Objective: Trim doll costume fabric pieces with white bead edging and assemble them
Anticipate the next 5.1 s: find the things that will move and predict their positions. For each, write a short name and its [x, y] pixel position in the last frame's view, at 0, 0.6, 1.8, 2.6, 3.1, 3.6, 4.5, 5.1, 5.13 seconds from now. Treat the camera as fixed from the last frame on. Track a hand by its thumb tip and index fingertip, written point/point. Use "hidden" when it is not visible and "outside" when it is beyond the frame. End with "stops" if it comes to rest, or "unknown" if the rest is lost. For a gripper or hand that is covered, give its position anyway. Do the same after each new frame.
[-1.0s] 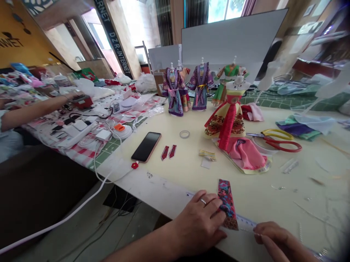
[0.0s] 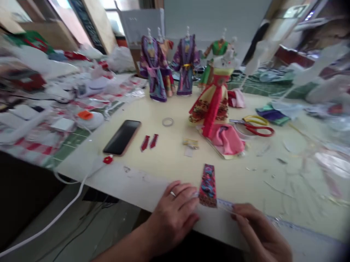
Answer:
short white bead strand: [221, 209] [211, 207] [211, 218] [209, 205] [206, 203] stops
left hand: [198, 215]/[203, 202] [198, 218]/[203, 205] [199, 210]/[202, 218] [195, 211]/[199, 210] [191, 212]/[195, 213] stops
right hand: [239, 220]/[238, 222] [223, 210]/[221, 215] [222, 220]/[221, 232] [222, 210]/[219, 215] [214, 203]/[213, 216] [213, 202]/[213, 216] stops

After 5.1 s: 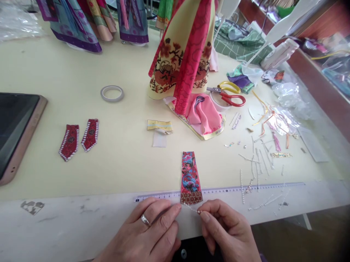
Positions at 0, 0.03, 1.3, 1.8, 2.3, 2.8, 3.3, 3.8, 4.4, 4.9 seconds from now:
left hand: [174, 230]/[179, 229] [174, 230]/[179, 229] [175, 232]/[178, 230] [178, 236]/[183, 225] [182, 244]/[183, 226] [183, 238]/[184, 221] [183, 239]/[184, 223] stops
right hand: [200, 211]/[198, 221] [200, 210]/[198, 221] [199, 208]/[198, 218] [198, 205]/[197, 215] [198, 206]/[197, 216] [200, 207]/[197, 217] [204, 208]/[197, 213] [200, 211]/[196, 212] [203, 209]/[201, 220] [205, 212]/[205, 224]

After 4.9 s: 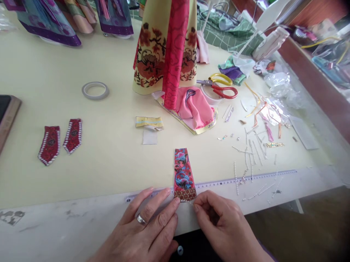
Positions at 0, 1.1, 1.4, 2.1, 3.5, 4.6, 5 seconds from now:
left hand: [176, 234]/[180, 220] [176, 236]/[180, 222] [174, 234]/[178, 221] [175, 235]/[178, 221] [190, 233]/[194, 215] stops
right hand: [199, 207]/[199, 218] [198, 202]/[200, 212] [198, 202]/[200, 212] [197, 200]/[198, 211] [197, 199]/[200, 211] [200, 203]/[195, 209] [198, 202]/[196, 210]

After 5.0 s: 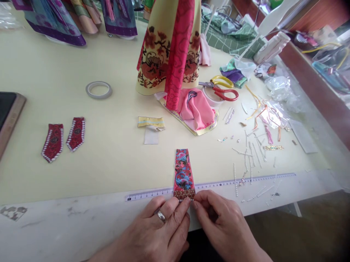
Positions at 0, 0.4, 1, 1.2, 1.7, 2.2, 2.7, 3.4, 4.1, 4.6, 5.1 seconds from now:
left hand: [189, 235]/[193, 214] [188, 232]/[193, 211] [188, 233]/[193, 212] [189, 233]/[194, 212] [189, 234]/[194, 214] [188, 235]/[192, 218] [186, 237]/[195, 217] [185, 237]/[193, 217] [189, 243]/[197, 220] [180, 240]/[190, 219] [176, 244]/[190, 224]
right hand: [198, 202]/[196, 210] [198, 202]/[195, 212] [199, 201]/[196, 211] [199, 200]/[196, 210] [197, 199]/[197, 206] [210, 209]/[200, 203] [208, 219]/[195, 209] [204, 216]/[193, 204] [207, 216]/[197, 203] [205, 215]/[194, 202] [207, 217]/[196, 204]

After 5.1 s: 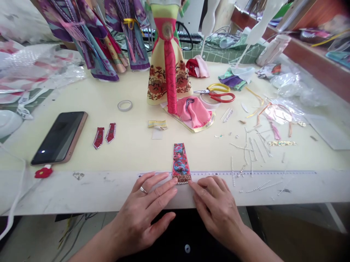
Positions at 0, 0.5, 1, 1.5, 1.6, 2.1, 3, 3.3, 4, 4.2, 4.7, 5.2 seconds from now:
short white bead strand: [182, 183] [186, 180] [183, 183] [181, 186] [182, 188] [180, 187] [176, 187] [179, 186] stops
left hand: [170, 208]/[180, 192] [179, 210]/[187, 187] [181, 205]/[190, 191] [177, 197]/[180, 181] [177, 200]/[181, 183] [185, 210]/[188, 197] [170, 208]/[173, 189] [177, 206]/[177, 183] [175, 205]/[176, 184] [170, 203]/[173, 180] [171, 205]/[170, 179] [180, 204]/[181, 183]
right hand: [199, 195]/[188, 183] [206, 193]/[197, 184] [206, 195]/[198, 187] [196, 195]/[186, 186] [199, 195]/[189, 186] [183, 161]/[176, 160] [193, 201]/[183, 187] [186, 202]/[179, 188] [192, 198]/[182, 187] stops

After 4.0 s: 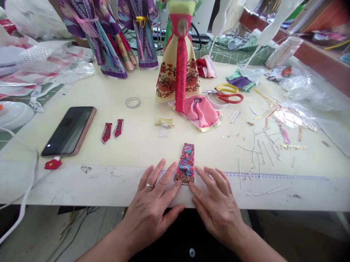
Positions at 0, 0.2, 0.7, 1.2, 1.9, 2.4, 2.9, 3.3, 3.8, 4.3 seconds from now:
red and blue patterned fabric panel: [186, 164] [186, 164] [186, 164] [186, 163] [186, 165] [185, 163] [180, 160] [169, 167] [166, 169] [179, 165]
short white bead strand: [184, 184] [184, 184] [184, 183] [186, 185] [190, 186] [190, 184] [194, 173] [187, 172] [186, 173] [192, 185]
left hand: [181, 203]/[183, 182] [176, 201]/[180, 178] [177, 203]/[177, 177] [186, 203]/[188, 182] [184, 208]/[189, 181] [186, 185]/[187, 172] [183, 187]/[185, 169] [172, 177]/[174, 165] [167, 178]/[172, 168] [189, 191]/[190, 184]
right hand: [198, 197]/[189, 186] [198, 197]/[189, 185] [198, 197]/[190, 186] [199, 197]/[191, 184] [201, 194]/[195, 181] [211, 195]/[205, 189] stops

